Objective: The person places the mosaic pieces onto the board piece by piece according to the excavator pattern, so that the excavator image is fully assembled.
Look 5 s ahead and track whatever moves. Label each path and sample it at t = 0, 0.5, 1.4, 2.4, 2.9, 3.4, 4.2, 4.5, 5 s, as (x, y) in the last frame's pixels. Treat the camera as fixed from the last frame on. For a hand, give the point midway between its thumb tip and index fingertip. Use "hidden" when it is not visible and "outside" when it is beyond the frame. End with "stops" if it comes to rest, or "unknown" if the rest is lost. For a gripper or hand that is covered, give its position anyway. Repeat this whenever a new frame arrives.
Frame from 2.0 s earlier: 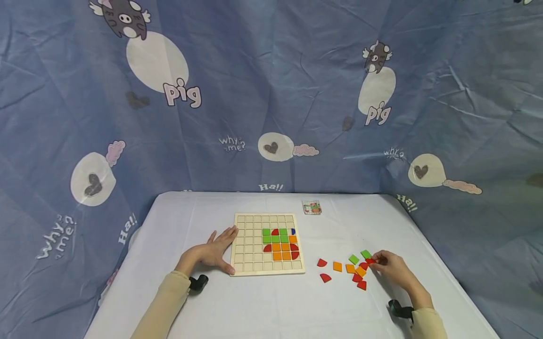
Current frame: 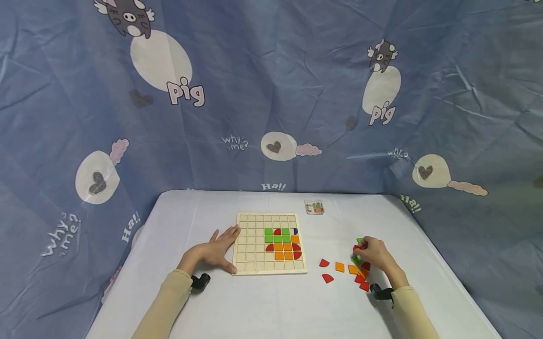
red quarter-circle tile: (357, 248) (299, 248) (270, 254) stops
red quarter-circle tile: (324, 263) (324, 263) (324, 263) (324, 263) (324, 263) (322, 258) (323, 250) (323, 251) (318, 245)
right hand: (350, 251) (295, 250) (264, 256) (291, 252) (315, 266) (315, 259) (320, 242) (317, 251) (313, 247)

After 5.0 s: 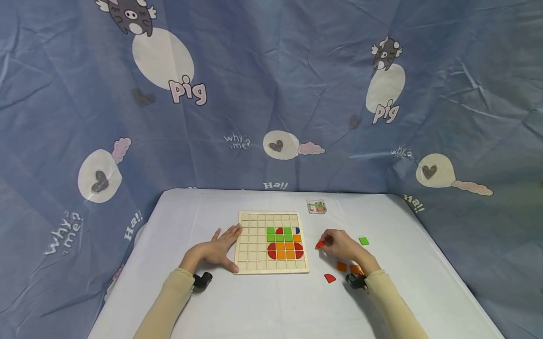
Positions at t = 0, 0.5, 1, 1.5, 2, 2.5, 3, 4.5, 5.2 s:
red quarter-circle tile: (320, 245) (292, 228) (273, 222) stops
orange square tile: (355, 268) (355, 268) (355, 268) (355, 268) (355, 268) (355, 268) hidden (350, 264) (299, 227)
right hand: (315, 246) (288, 229) (268, 222) (266, 223) (265, 224) (269, 222) (302, 236) (344, 265) (294, 229)

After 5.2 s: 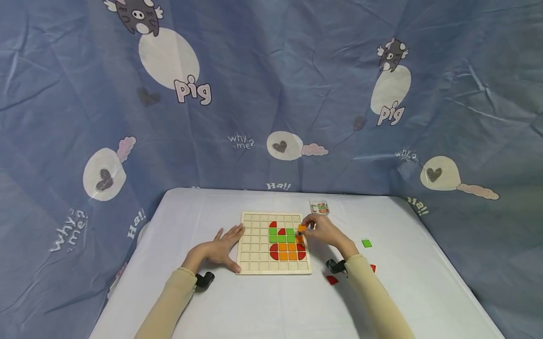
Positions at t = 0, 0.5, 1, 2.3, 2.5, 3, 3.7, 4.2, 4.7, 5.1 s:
orange square tile: (302, 228) (283, 222) stops
red quarter-circle tile: (332, 280) (332, 280) (332, 280) (332, 280) (332, 280) (332, 279) (327, 270) (312, 237) (293, 223) (290, 224)
right hand: (297, 230) (278, 224) (276, 225) (292, 230) (306, 247) (325, 280) (321, 271) (305, 240) (286, 226) (283, 226)

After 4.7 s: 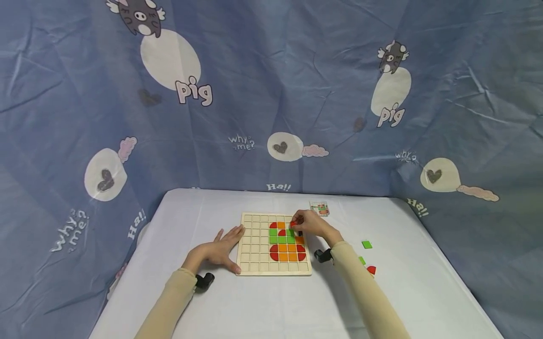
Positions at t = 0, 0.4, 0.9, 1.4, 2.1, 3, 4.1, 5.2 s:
right hand: (287, 227) (283, 226) (282, 226) (295, 227) (356, 244) (362, 247) (367, 263) (362, 275)

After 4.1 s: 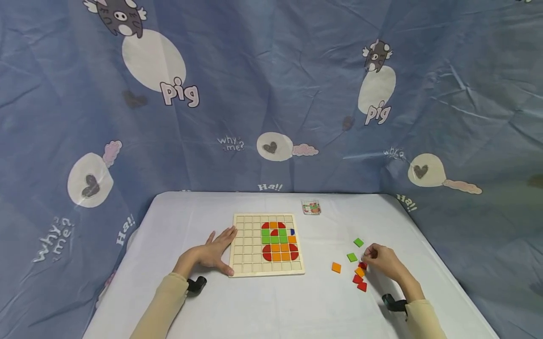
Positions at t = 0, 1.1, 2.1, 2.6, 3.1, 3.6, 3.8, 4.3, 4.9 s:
orange square tile: (360, 272) (358, 271) (345, 260) (288, 237) (260, 231) (255, 232) stops
right hand: (358, 259) (354, 271) (340, 262) (284, 239) (255, 233) (251, 233) (251, 233) (274, 231) (342, 237)

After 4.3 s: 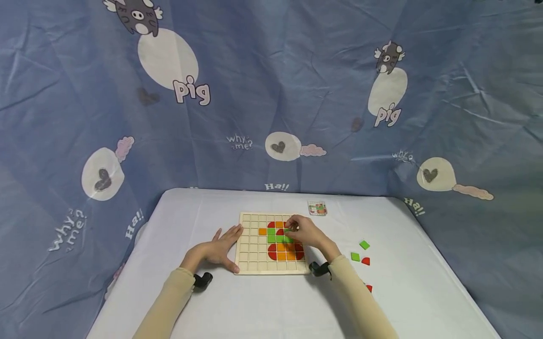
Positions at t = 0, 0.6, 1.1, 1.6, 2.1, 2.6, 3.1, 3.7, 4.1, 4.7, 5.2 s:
green square tile: (364, 245) (365, 244) (365, 244) (361, 244) (314, 235) (264, 232) (255, 231) stops
right hand: (280, 231) (348, 238) (358, 245) (354, 245) (307, 236) (257, 233) (248, 231) (246, 231) (246, 232) (252, 229) (307, 247)

